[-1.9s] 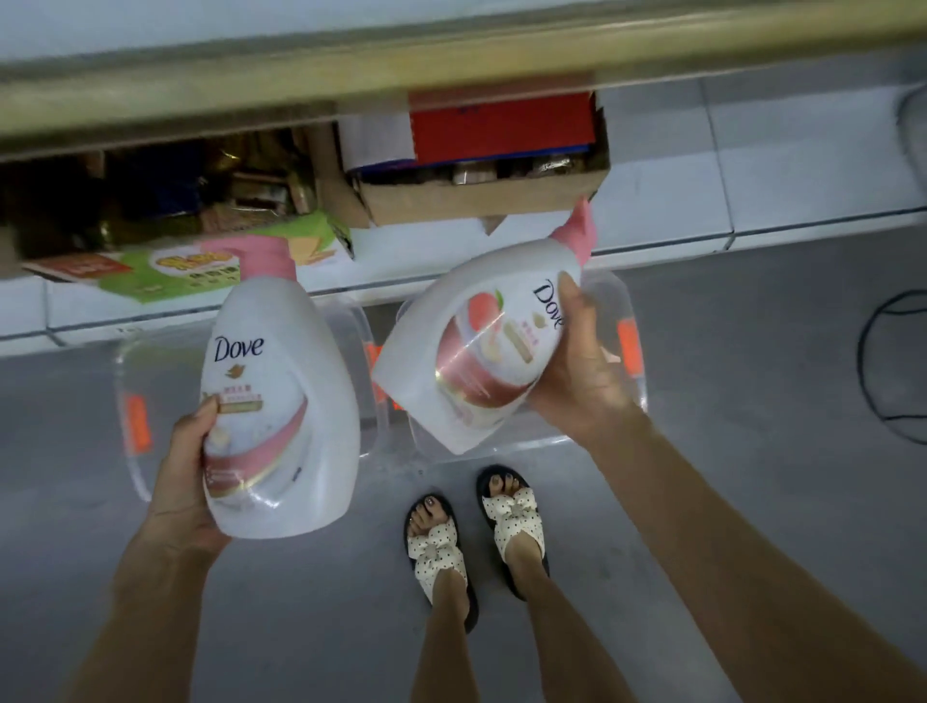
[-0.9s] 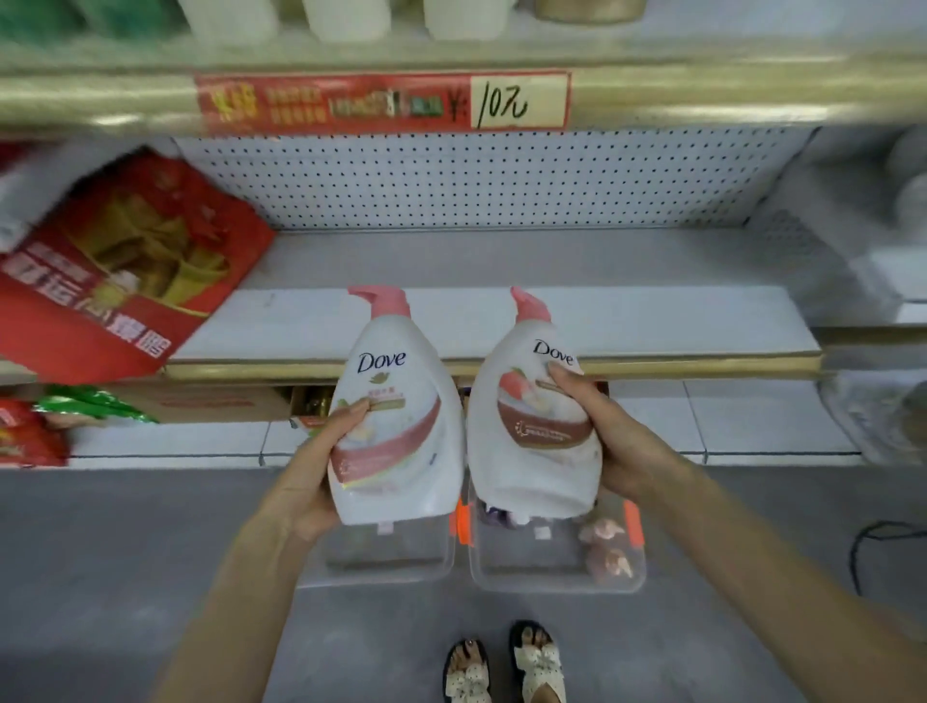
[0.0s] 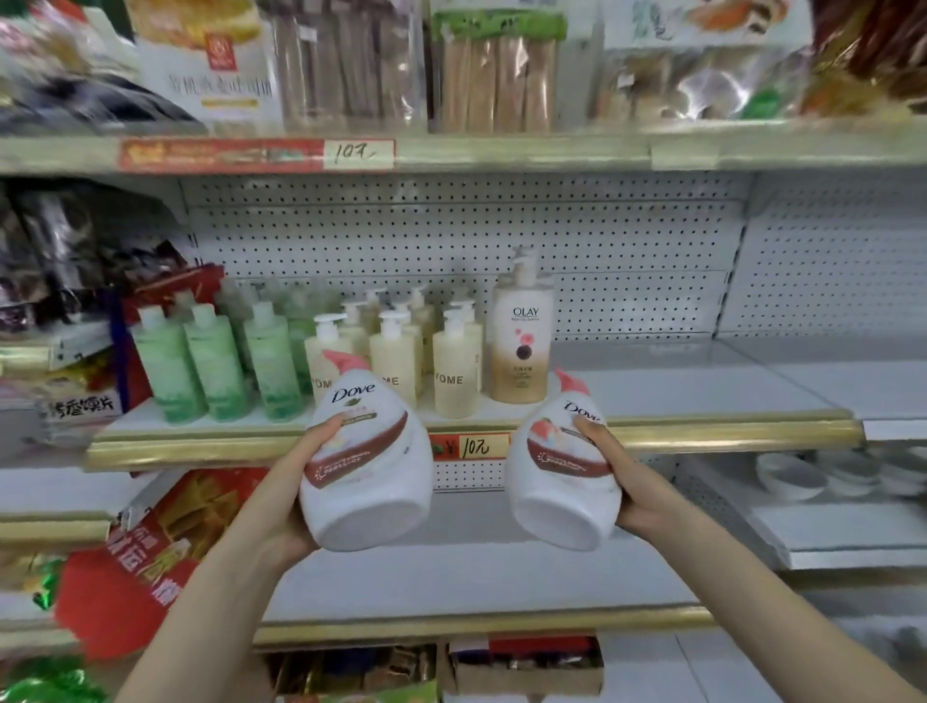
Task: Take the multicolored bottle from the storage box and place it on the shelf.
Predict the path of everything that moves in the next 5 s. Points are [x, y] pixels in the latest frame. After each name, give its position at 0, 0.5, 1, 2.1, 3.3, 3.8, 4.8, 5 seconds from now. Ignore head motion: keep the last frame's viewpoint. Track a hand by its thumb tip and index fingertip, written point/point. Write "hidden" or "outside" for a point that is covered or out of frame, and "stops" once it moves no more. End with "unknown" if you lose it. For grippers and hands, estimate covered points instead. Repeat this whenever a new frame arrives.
white Dove pump bottle: [562, 467] [628, 390] [604, 338] [593, 292] stops
white Dove pump bottle: [365, 458] [414, 402] [431, 369] [480, 395] [580, 391] [565, 375] [590, 365] [590, 365]
left hand: [351, 417]/[376, 419] [462, 336]/[469, 344] [527, 299]/[544, 299] [555, 336]/[530, 337] [501, 386]/[456, 355] [467, 406]/[418, 377] [420, 429]/[390, 401] [418, 461]/[390, 437]
right hand: [564, 419]/[548, 436] [625, 366]/[638, 370] [593, 337]/[614, 308] [581, 276]/[553, 293] [604, 335]/[623, 317] [581, 324]/[596, 309] [608, 406]/[628, 371] [629, 459]/[652, 415]

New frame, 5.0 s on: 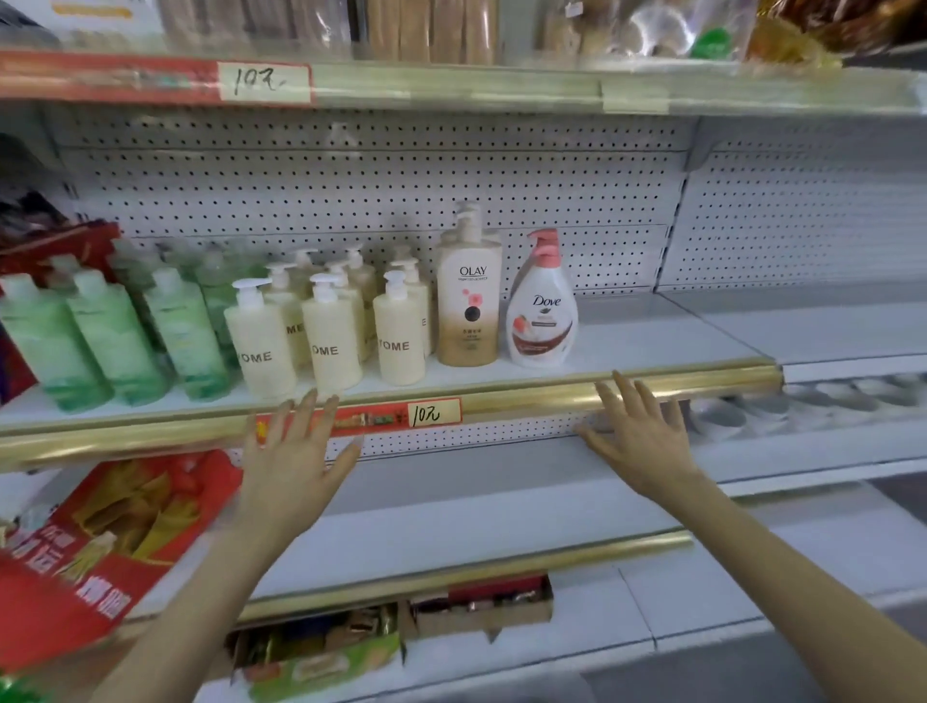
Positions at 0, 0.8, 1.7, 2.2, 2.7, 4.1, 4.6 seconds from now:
left hand: [361, 440]/[329, 415] [374, 599]/[339, 572] outside outside outside outside outside
right hand: [578, 422]/[600, 376] [595, 607]/[610, 569] outside outside outside outside outside

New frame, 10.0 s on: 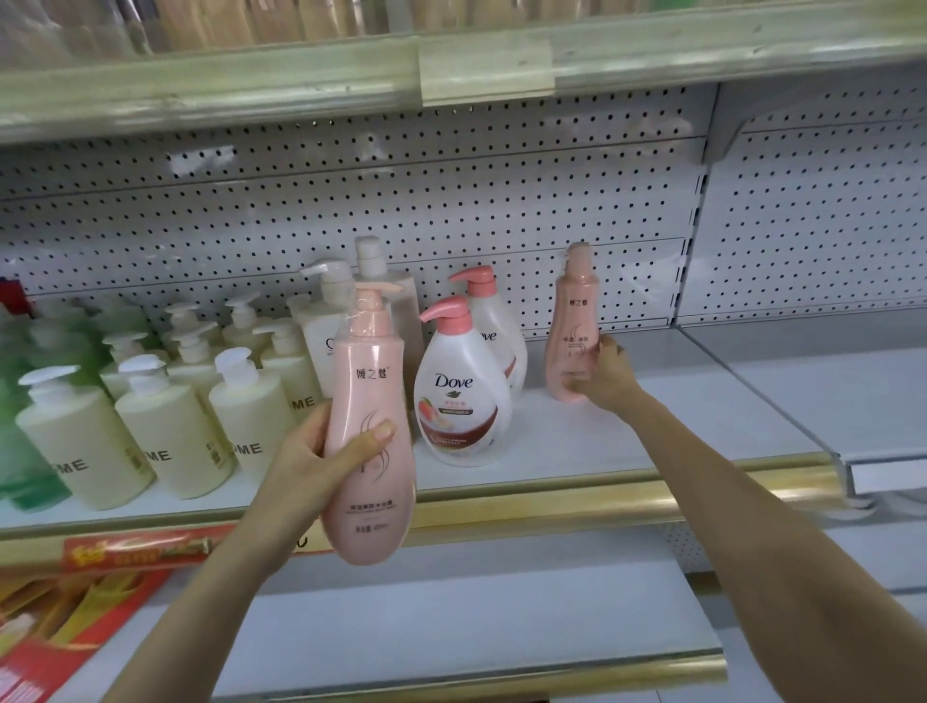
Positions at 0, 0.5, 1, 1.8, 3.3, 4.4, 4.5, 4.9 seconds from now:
slim pink pump bottle: [368, 432] [446, 450] [476, 463] [567, 374] [573, 397] [573, 397] [573, 397] hidden
left hand: [401, 428]/[381, 406] [472, 454]/[455, 428] [487, 475]/[481, 455] [334, 487]/[314, 474] [251, 523]/[252, 434] outside/[192, 685] outside outside
right hand: [566, 385]/[598, 347] [527, 324]/[481, 353] [471, 409]/[497, 356] [549, 337]/[583, 294] [535, 446]/[562, 385] outside/[526, 696] outside outside

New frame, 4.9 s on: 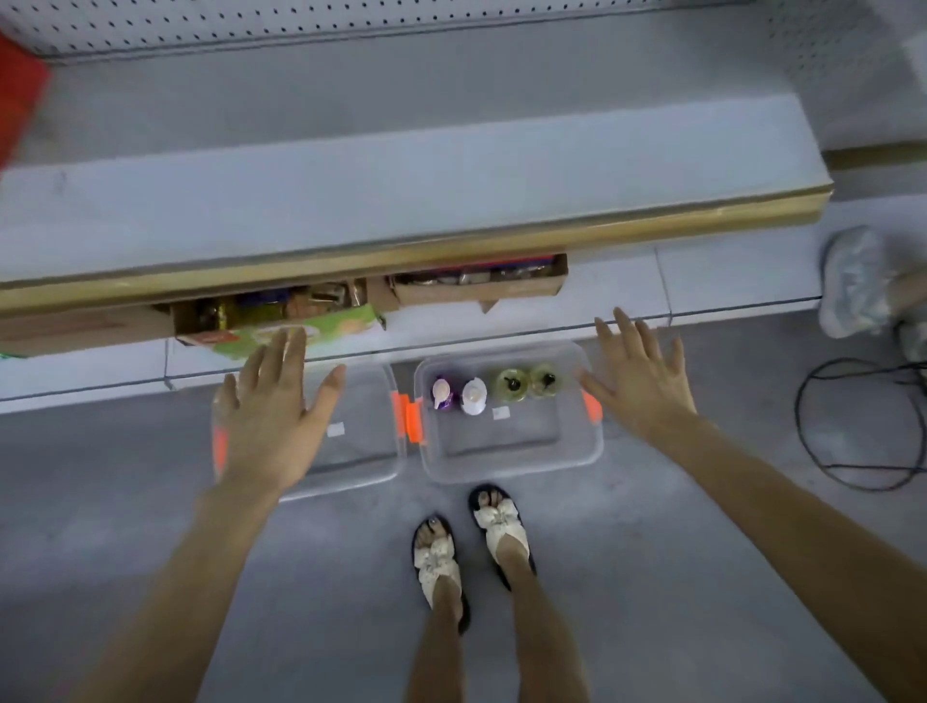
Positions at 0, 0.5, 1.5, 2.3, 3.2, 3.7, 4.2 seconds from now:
yellow bottle with black pump: [511, 384] [511, 384] [508, 386] [502, 410] [464, 434] stops
left hand: [341, 373]/[294, 328] [415, 402]/[384, 373] [429, 414]/[422, 399] [480, 390]/[488, 395] [448, 412]/[466, 426] unknown
right hand: [574, 365]/[601, 316] [542, 415]/[558, 379] [517, 384]/[516, 379] [525, 374]/[517, 378] [562, 399]/[560, 377] [530, 404]/[553, 365] [527, 392]/[548, 376]

